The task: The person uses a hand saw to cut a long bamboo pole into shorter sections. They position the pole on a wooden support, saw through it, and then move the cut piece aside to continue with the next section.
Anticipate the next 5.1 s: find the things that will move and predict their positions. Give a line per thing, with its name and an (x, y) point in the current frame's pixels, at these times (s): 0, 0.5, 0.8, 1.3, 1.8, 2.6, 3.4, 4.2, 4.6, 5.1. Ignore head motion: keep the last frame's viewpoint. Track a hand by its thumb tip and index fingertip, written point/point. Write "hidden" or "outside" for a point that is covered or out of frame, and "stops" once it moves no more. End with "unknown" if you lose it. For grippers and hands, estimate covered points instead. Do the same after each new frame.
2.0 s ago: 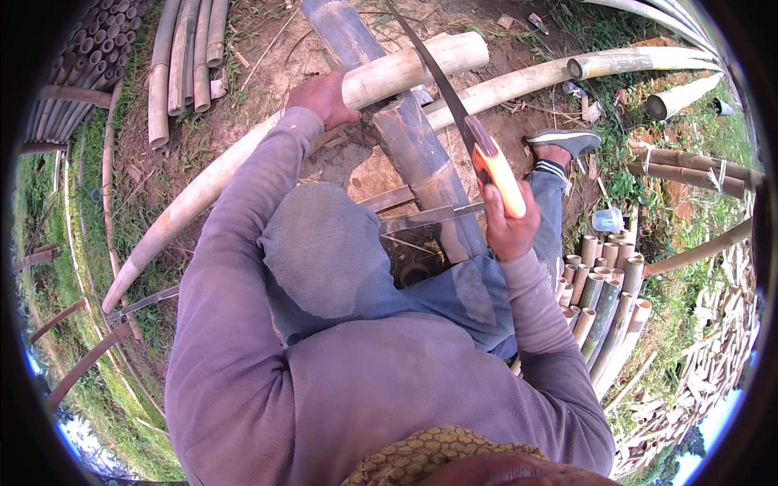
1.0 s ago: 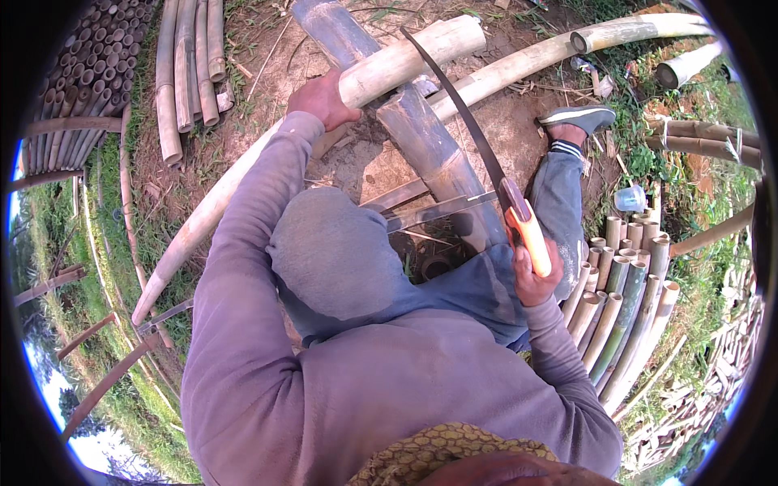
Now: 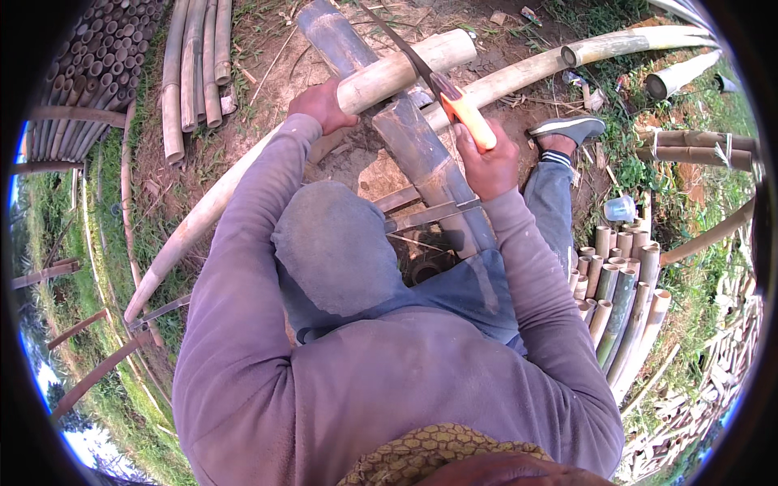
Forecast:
hand saw with orange handle: (433, 80) (415, 52) (478, 170) (474, 159) (466, 139) (483, 166) (426, 64) (440, 95) (423, 52) (437, 83)
long pale bamboo pole: (253, 158) (250, 159) (243, 173) (241, 176) (239, 168) (241, 171) (255, 155) (253, 157) (256, 154) (256, 150)
left hand: (352, 118)/(338, 90) (356, 122)/(346, 86) (349, 126)/(345, 96) (348, 122)/(346, 95) (350, 121)/(348, 94) (347, 116)/(355, 101) (355, 118)/(337, 86) stops
right hand: (460, 137)/(470, 133) (433, 84)/(444, 84) (500, 236)/(508, 226) (503, 227)/(508, 216) (490, 211)/(497, 205) (503, 226)/(509, 217) (447, 97)/(463, 75) (468, 151)/(484, 123) (445, 87)/(457, 68) (464, 131)/(479, 107)

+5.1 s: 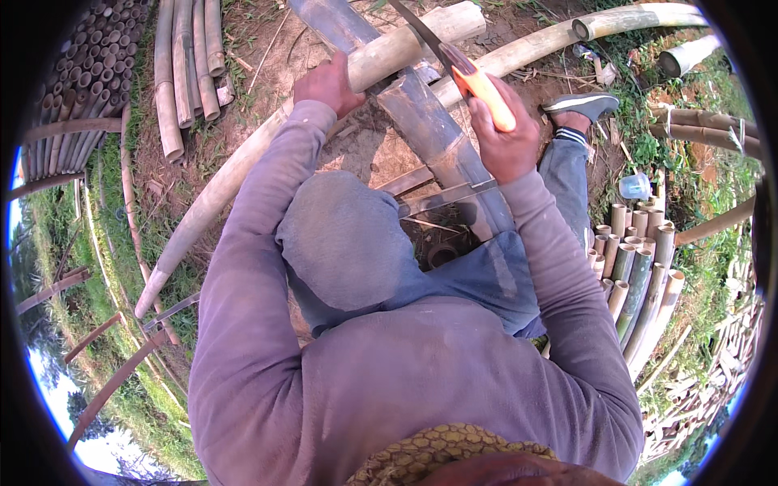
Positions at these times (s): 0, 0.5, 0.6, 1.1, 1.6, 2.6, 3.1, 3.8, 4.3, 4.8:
hand saw with orange handle: (445, 56) (488, 126) (436, 40) (475, 108) (490, 142) (473, 83) (446, 49) (438, 41) (433, 33) (432, 36)
right hand: (478, 107)/(492, 80) (514, 183)/(528, 154) (467, 90)/(481, 66) (497, 166)/(514, 137) (512, 209)/(529, 179) (508, 155)/(524, 124) (481, 103)/(493, 75) (471, 91)/(486, 66) (466, 94)/(480, 67) (467, 86)/(479, 61)

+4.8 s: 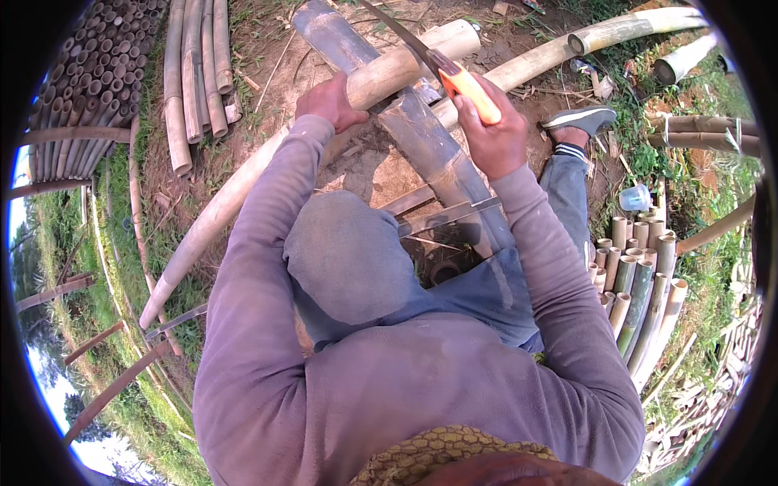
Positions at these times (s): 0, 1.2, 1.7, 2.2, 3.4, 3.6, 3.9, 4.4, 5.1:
hand saw with orange handle: (430, 60) (437, 64) (439, 67) (457, 96) (439, 71) (437, 69) (433, 65) (446, 64) (452, 101)
long pale bamboo pole: (259, 162) (261, 158) (262, 157) (261, 160) (260, 160) (248, 165) (245, 172) (254, 163) (238, 174)
left hand: (365, 115)/(346, 81) (364, 116)/(346, 86) (364, 116)/(345, 85) (363, 116)/(346, 83) (363, 117)/(345, 87) (360, 119)/(347, 85) (355, 111)/(347, 81) (355, 121)/(339, 88) (347, 119)/(340, 89)
right hand: (464, 107)/(476, 83) (472, 119)/(484, 91) (469, 114)/(480, 89) (487, 142)/(498, 116) (477, 125)/(488, 101) (468, 108)/(479, 83) (462, 103)/(476, 77) (477, 98)/(487, 76) (480, 161)/(497, 133)

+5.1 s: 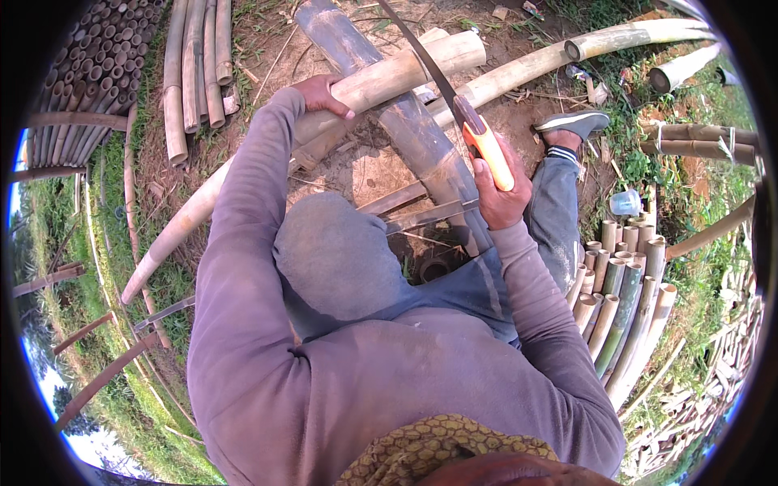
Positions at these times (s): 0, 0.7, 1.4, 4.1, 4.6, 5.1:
hand saw with orange handle: (452, 100) (430, 104) (452, 53) (419, 92) stops
long pale bamboo pole: (237, 160) (252, 151) (257, 148) hidden hidden hidden
right hand: (476, 160)/(494, 133) (475, 170)/(492, 145) (428, 80)/(445, 84) unknown

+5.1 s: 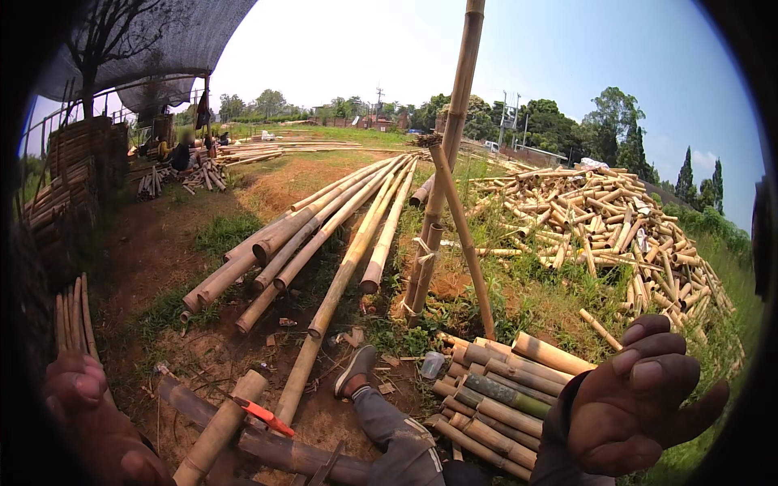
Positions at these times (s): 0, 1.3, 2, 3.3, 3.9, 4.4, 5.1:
hand saw with orange handle: (249, 407) (235, 394) (258, 404) (237, 393) (319, 409) (308, 395) (306, 403)
long pale bamboo pole: (204, 452) (178, 475) (180, 474) (181, 473) stops
right hand: (625, 382)/(670, 324) (249, 409)/(256, 400) (282, 426)/(292, 419) (252, 411)/(264, 406) (348, 447)/(347, 432) (350, 425)/(340, 419) (277, 411)/(283, 400)

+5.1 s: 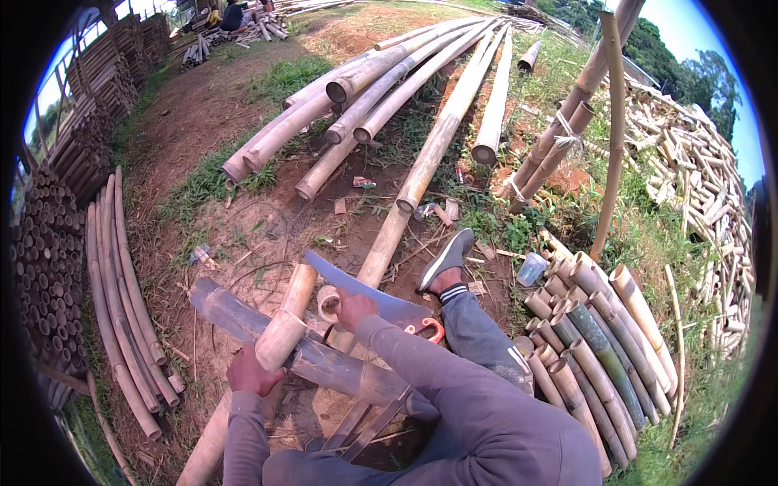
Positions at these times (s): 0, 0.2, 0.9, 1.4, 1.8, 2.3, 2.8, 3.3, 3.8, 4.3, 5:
long pale bamboo pole: (219, 431) (232, 413) (233, 409) (199, 466) (195, 476) (215, 463) (205, 397) (218, 359) (150, 384) (103, 373) (116, 347)
short bamboo offcut: (331, 303) (377, 326) hidden hidden hidden hidden hidden hidden hidden hidden hidden
left hand: (284, 373)/(255, 349) (280, 368)/(252, 346) (236, 390)/(204, 382) (216, 468)/(227, 479) (190, 469)/(195, 459) (209, 460)/(214, 442) (233, 400)/(240, 382) (198, 321)/(209, 324) (278, 430)/(276, 405) (144, 432)/(150, 429) (308, 470)/(302, 463)
right hand: (338, 311)/(346, 295) (376, 324)/(381, 313) (611, 353)/(612, 347) (387, 342)/(382, 321) (316, 298)/(318, 270) (400, 284)/(398, 265) (517, 296)/(520, 277) (478, 367)/(474, 354) (289, 404)/(283, 421) (389, 425)/(393, 423) (408, 417)/(407, 406)

